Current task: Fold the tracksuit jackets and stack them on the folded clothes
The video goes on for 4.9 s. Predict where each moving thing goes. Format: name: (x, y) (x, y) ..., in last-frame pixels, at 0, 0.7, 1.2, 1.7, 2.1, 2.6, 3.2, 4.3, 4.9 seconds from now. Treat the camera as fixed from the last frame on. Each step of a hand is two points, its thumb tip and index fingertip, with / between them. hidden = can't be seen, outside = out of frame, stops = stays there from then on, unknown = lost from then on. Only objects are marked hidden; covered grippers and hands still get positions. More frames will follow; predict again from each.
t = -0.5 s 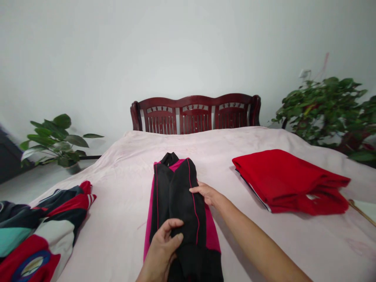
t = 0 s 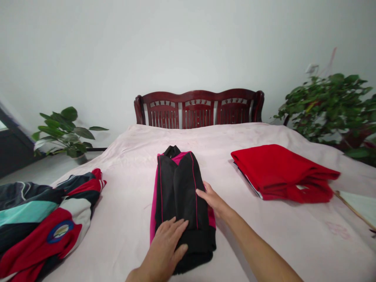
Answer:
magenta and black tracksuit jacket: (181, 205) (180, 206) (179, 210) (177, 203) (181, 187) (182, 189) (186, 173) (184, 199) (185, 198)
left hand: (182, 242)/(189, 222) (148, 267)/(168, 246) (155, 270)/(166, 256) (153, 191)/(157, 184) (168, 164)/(163, 160) (171, 167)/(167, 167) (158, 169)/(160, 161) (148, 196)/(156, 190) (146, 223)/(152, 211)

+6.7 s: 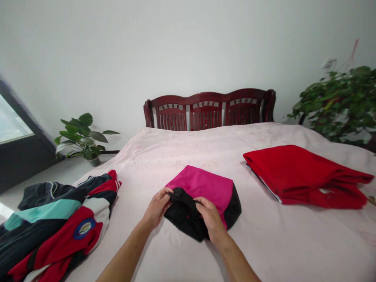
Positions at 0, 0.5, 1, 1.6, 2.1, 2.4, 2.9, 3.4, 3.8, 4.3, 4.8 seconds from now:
magenta and black tracksuit jacket: (202, 200) (202, 198) (202, 200) (202, 199) (203, 203) (202, 202) (206, 192) (195, 221) (197, 228) (196, 227) (209, 222)
left hand: (172, 194)/(172, 194) (173, 204)/(170, 203) (170, 200)/(170, 202) (187, 201)/(191, 191) (170, 196)/(166, 188) (178, 195)/(176, 195) (179, 193)/(180, 186) (169, 190)/(173, 189) (179, 201)/(181, 191) (163, 208)/(159, 205) (176, 205)/(175, 199)
right hand: (195, 203)/(191, 201) (200, 201)/(199, 205) (205, 207)/(203, 211) (203, 205)/(199, 191) (238, 200)/(239, 195) (225, 189)/(224, 190) (227, 184)/(224, 181) (222, 226)/(215, 226) (215, 208)/(208, 194) (226, 202)/(227, 197) (223, 205)/(216, 196)

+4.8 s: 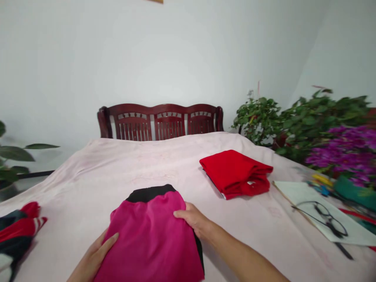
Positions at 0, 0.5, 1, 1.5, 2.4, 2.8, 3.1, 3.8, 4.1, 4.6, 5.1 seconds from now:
magenta and black tracksuit jacket: (152, 239) (240, 156) (242, 167) (234, 165) stops
navy tracksuit jacket with teal panels: outside outside outside outside outside outside hidden hidden (53, 252) (133, 221) (144, 207)
left hand: (123, 229)/(125, 221) (214, 152)/(214, 149) (168, 218)/(169, 205) (122, 268)/(127, 247) (119, 265)/(124, 245) (87, 274)/(100, 254) outside unknown
right hand: (174, 214)/(170, 206) (249, 136)/(245, 134) (232, 159)/(237, 156) (195, 190)/(193, 181) (175, 228)/(175, 215) (177, 227)/(177, 213) (178, 227)/(177, 215) (178, 226)/(177, 215) (184, 221)/(183, 210) (170, 225)/(167, 202) (198, 184)/(196, 180)

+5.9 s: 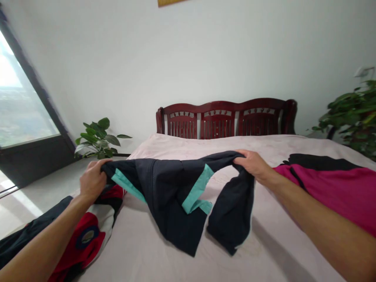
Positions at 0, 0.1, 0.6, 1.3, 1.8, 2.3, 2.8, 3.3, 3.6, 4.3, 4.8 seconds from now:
navy tracksuit jacket with teal panels: (173, 192) (173, 186) (198, 190) (201, 213) (181, 229) (186, 223) (185, 227) (184, 229) (190, 209) (186, 216) (204, 214)
left hand: (106, 169)/(113, 161) (100, 152)/(105, 144) unknown
right hand: (232, 160)/(226, 156) (250, 139)/(246, 134) (235, 181)/(234, 178) (254, 222)/(245, 214) unknown

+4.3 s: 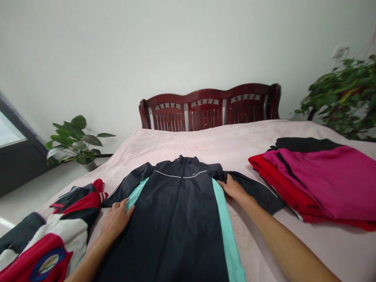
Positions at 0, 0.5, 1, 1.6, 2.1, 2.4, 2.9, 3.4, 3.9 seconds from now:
navy tracksuit jacket with teal panels: (175, 215) (194, 211) (200, 215) (192, 216) (192, 216) (192, 216) (191, 213) (189, 208) (190, 207)
left hand: (133, 205)/(128, 198) (141, 207)/(136, 195) (151, 213)/(147, 203) (166, 218)/(165, 203) (162, 220)/(161, 205) (142, 217)/(144, 205) (119, 196)/(111, 195) (90, 162)/(79, 157) (143, 174)/(146, 173)
right hand: (217, 179)/(225, 173) (234, 160)/(239, 150) (219, 200)/(219, 188) (210, 217)/(212, 198) (210, 209)/(212, 194) (230, 202)/(233, 190) stops

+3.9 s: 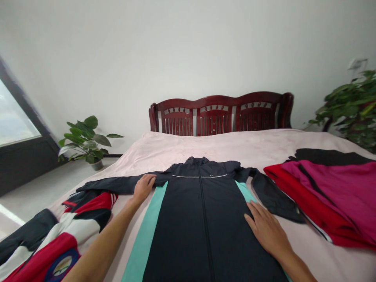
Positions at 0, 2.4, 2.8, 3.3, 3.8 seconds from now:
navy tracksuit jacket with teal panels: (203, 216) hidden (205, 222) (205, 227) (215, 232)
right hand: (246, 214)/(247, 203) (240, 217)/(241, 204) (242, 218)/(240, 205) (248, 208)/(240, 201) (248, 131)/(244, 127)

